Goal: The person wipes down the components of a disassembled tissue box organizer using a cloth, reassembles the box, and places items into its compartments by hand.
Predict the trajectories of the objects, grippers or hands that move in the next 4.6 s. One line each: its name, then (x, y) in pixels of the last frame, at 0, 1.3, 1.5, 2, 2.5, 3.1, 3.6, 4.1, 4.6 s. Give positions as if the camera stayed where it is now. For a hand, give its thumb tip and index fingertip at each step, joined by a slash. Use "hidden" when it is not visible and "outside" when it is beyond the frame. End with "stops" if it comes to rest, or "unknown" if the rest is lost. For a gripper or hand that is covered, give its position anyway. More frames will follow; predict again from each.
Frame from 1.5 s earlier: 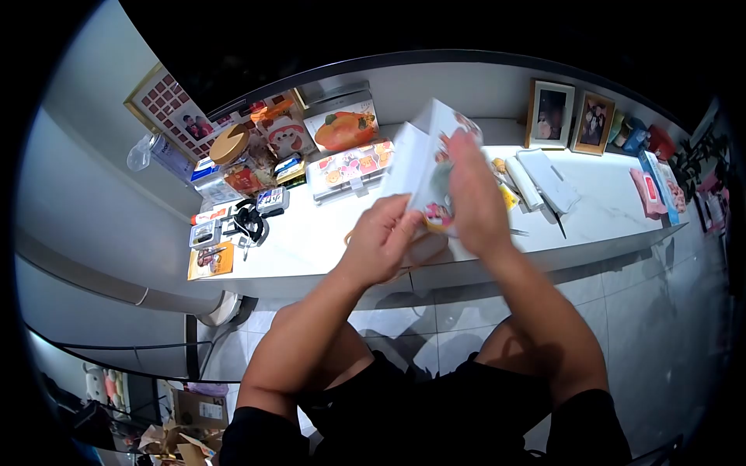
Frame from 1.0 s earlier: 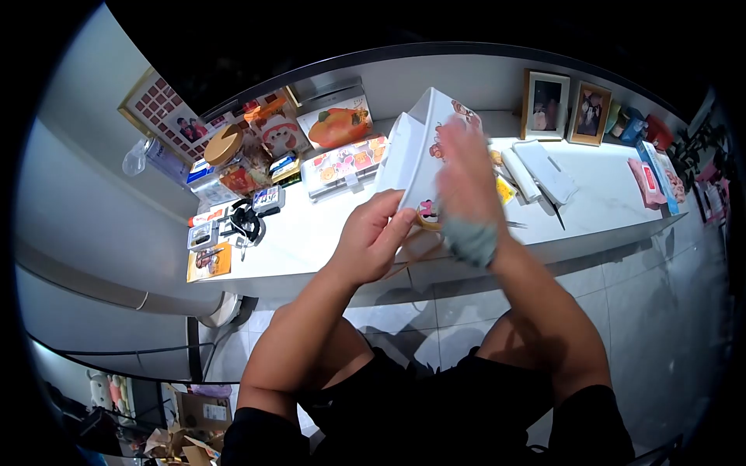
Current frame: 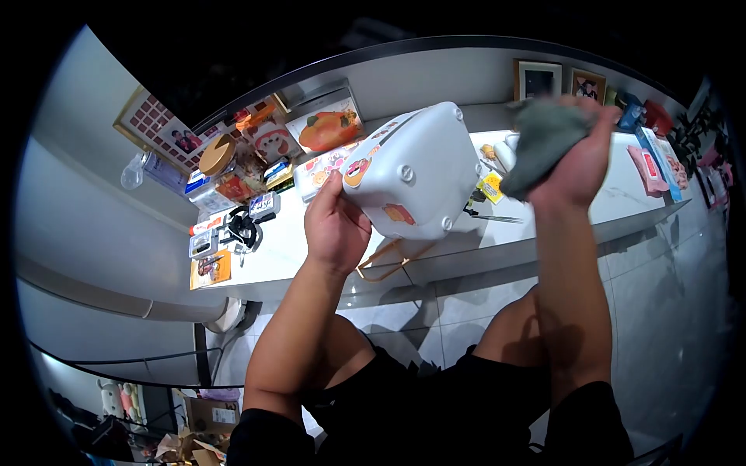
white organizer box with cartoon stickers: (413, 171) (363, 181) (369, 192) (403, 209) (371, 201) (372, 192) (378, 205) (351, 158) (338, 174)
gray-green cloth: (542, 142) (395, 183) (405, 192) (439, 158) (396, 158) (472, 161) (428, 150) (394, 175) (392, 157)
left hand: (333, 171)/(363, 156) (369, 202)/(375, 180) (359, 227)/(378, 193) (377, 220)/(387, 194) (355, 192)/(368, 169) (265, 196)/(317, 163) (312, 176)/(360, 157) (309, 173)/(354, 147) (308, 182)/(353, 152)
right hand: (616, 123)/(578, 113) (422, 173)/(426, 136) (424, 128)/(401, 133) (404, 146)/(389, 136) (401, 183)/(401, 149) (474, 121)/(438, 119) (404, 152)/(397, 127) (334, 262)/(350, 188) (331, 251)/(360, 162)

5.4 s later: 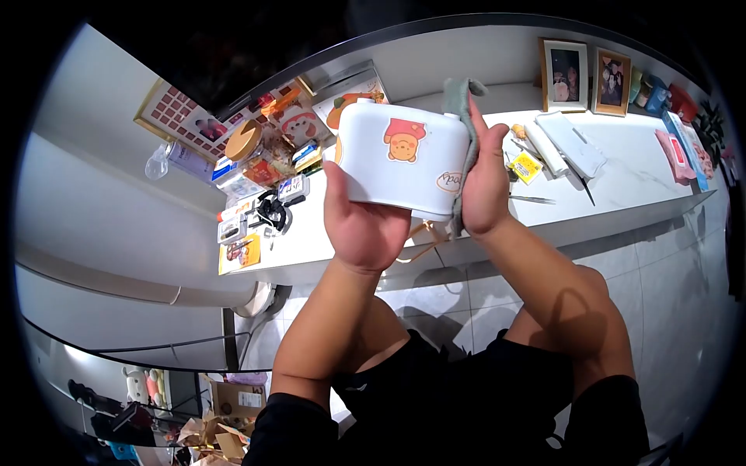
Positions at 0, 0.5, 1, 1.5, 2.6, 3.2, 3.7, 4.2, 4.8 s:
white organizer box with cartoon stickers: (402, 160) (366, 168) (365, 161) (366, 160) (378, 148) (411, 172) (407, 166) (384, 145) (419, 173)
gray-green cloth: (464, 128) (446, 112) (442, 147) (432, 162) (474, 154) (493, 146) (477, 156) (462, 185) (548, 93)
left hand: (331, 154)/(380, 119) (348, 174)/(376, 135) (317, 172)/(352, 124) (304, 171)/(332, 119) (329, 168)/(373, 129) (378, 201)/(406, 153) (352, 185)/(398, 139) (386, 182)/(378, 138) (360, 205)/(417, 153)
right hand: (508, 117)/(451, 92) (424, 166)/(428, 94) (436, 142)/(458, 95) (457, 121)/(440, 103) (423, 152)/(435, 105) (441, 146)/(431, 113) (440, 184)/(464, 97) (448, 223)/(425, 190) (548, 89)/(556, 79)

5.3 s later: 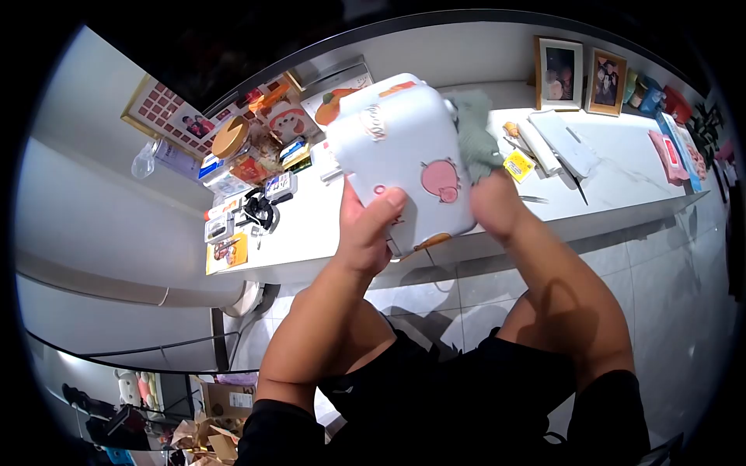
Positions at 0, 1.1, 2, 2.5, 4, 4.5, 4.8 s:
white organizer box with cartoon stickers: (400, 165) (305, 173) (273, 195) (298, 196) (351, 200) stops
gray-green cloth: (474, 134) (480, 153) stops
tan divider rim frame: (413, 245) (413, 245) (383, 225) (432, 221) (386, 189) (389, 115) (389, 147)
left hand: (393, 182)/(394, 145) (289, 157)/(321, 136) (288, 221)/(259, 178) (321, 224)/(289, 189) (351, 191)/(339, 161) (344, 173)/(335, 142) (407, 213)/(381, 164)
right hand: (445, 169)/(432, 140) (445, 159)/(457, 105) (419, 192)/(415, 174) (502, 236)/(510, 224) (454, 152)/(455, 139) (441, 114)/(430, 117) (432, 146)/(415, 151)

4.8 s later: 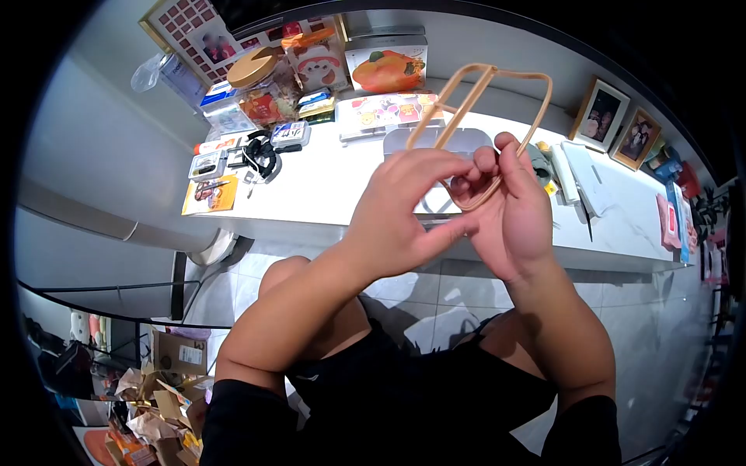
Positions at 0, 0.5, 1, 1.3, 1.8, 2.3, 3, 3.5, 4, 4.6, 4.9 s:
white organizer box with cartoon stickers: (441, 157) (441, 157) (441, 157) (441, 157) (441, 157) (441, 157) (457, 185) (463, 197) (462, 182) (486, 143) (486, 143)
gray-green cloth: (540, 163) (540, 163) (540, 163) (540, 163) (540, 163) (540, 163) (540, 163) (536, 182) (648, 172) (607, 236) (615, 219)
tan divider rim frame: (481, 130) (463, 120) (443, 169) (443, 170) (441, 165) (441, 165) (440, 176) (458, 194) (468, 180) (519, 174) (519, 174)
white plastic lid: (586, 178) (586, 178) (586, 178) (586, 178) (586, 178) (586, 178) (586, 178) (586, 178) (586, 178) (594, 180) (594, 131)
left hand: (463, 204)/(453, 144) (380, 165)/(396, 155) (381, 217)/(393, 209) (384, 214)/(388, 198) (435, 217)/(423, 127) (442, 217)/(444, 133) (419, 203)/(394, 169) (418, 249)/(426, 196) (420, 232)/(418, 181) (461, 204)/(470, 152) (543, 231)/(534, 168)
right hand: (509, 145)/(490, 143) (548, 145)/(519, 143) (506, 184)/(514, 200) (505, 181)/(512, 195) (448, 175)/(465, 127) (453, 174)/(463, 125) (472, 213)/(484, 172) (537, 155)/(540, 143) (680, 191)/(681, 188) (614, 198)/(607, 208) (635, 165)/(619, 170)

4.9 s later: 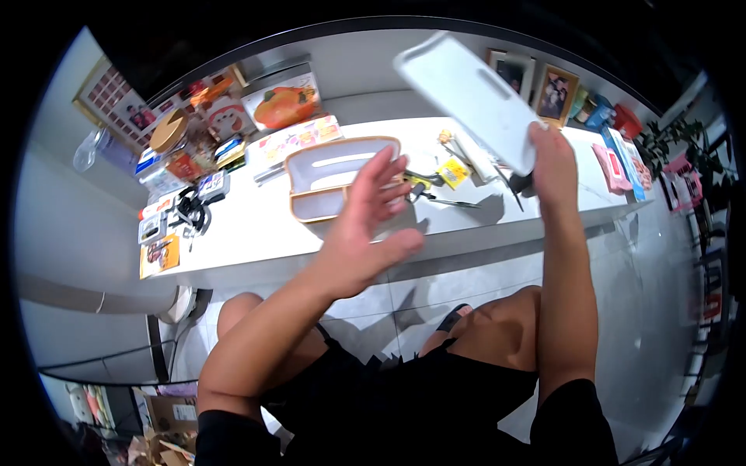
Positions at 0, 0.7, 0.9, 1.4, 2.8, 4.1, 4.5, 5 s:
gray-green cloth: (521, 183) (396, 133) (286, 191) (294, 193) (305, 196) (300, 222) (294, 203) (299, 172)
white plastic lid: (469, 103) (327, 178) (304, 174) (311, 184) (301, 181) (295, 182) (315, 192) (320, 201)
left hand: (413, 222)/(401, 162) (278, 177)/(344, 147) (252, 168)/(315, 140) (254, 171)/(317, 152) (244, 174)/(312, 155) (247, 177)/(310, 158) (260, 177)/(321, 165) (263, 187)/(324, 173)
right hand: (532, 121)/(518, 132) (476, 88)/(417, 71) (314, 230)/(307, 203) (327, 204)/(306, 194) (319, 217)/(316, 198) (320, 200)/(318, 184) (314, 199)/(300, 184) (320, 189)/(307, 170)

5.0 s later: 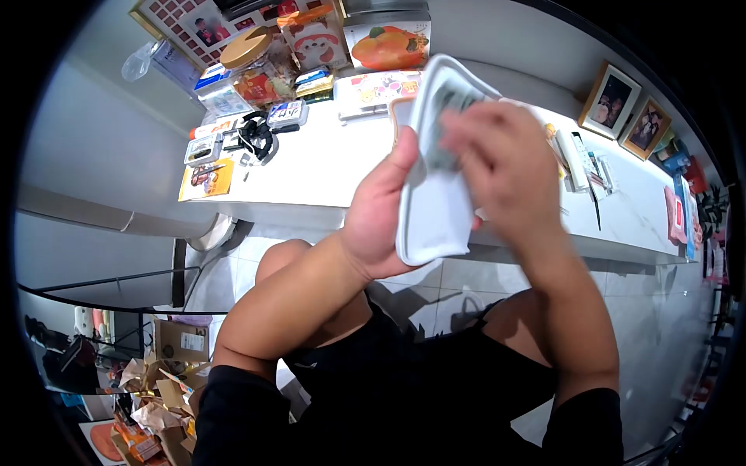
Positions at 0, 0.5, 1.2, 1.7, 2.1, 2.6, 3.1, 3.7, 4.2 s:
gray-green cloth: (445, 122) (455, 109) (437, 199) (445, 205) (425, 219) (449, 212) (519, 157) (443, 171) (496, 114)
white plastic lid: (443, 161) (448, 159) (422, 125) (420, 124) (435, 128) (423, 128) (398, 127) (411, 124) (468, 150)
left hand: (390, 125)/(471, 133) (404, 117)/(481, 125) (363, 97)/(445, 87) (372, 97)/(443, 81) (390, 103)/(456, 93) (378, 95)/(448, 84) (320, 99)/(433, 66) (368, 103)/(447, 85) (468, 171)/(467, 113)
right hand: (456, 149)/(450, 123) (470, 120)/(463, 102) (450, 218)/(438, 204) (456, 210)/(452, 196) (437, 235)/(426, 225) (463, 206)/(457, 193) (528, 139)/(527, 130) (449, 195)/(447, 175) (488, 110)/(498, 105)

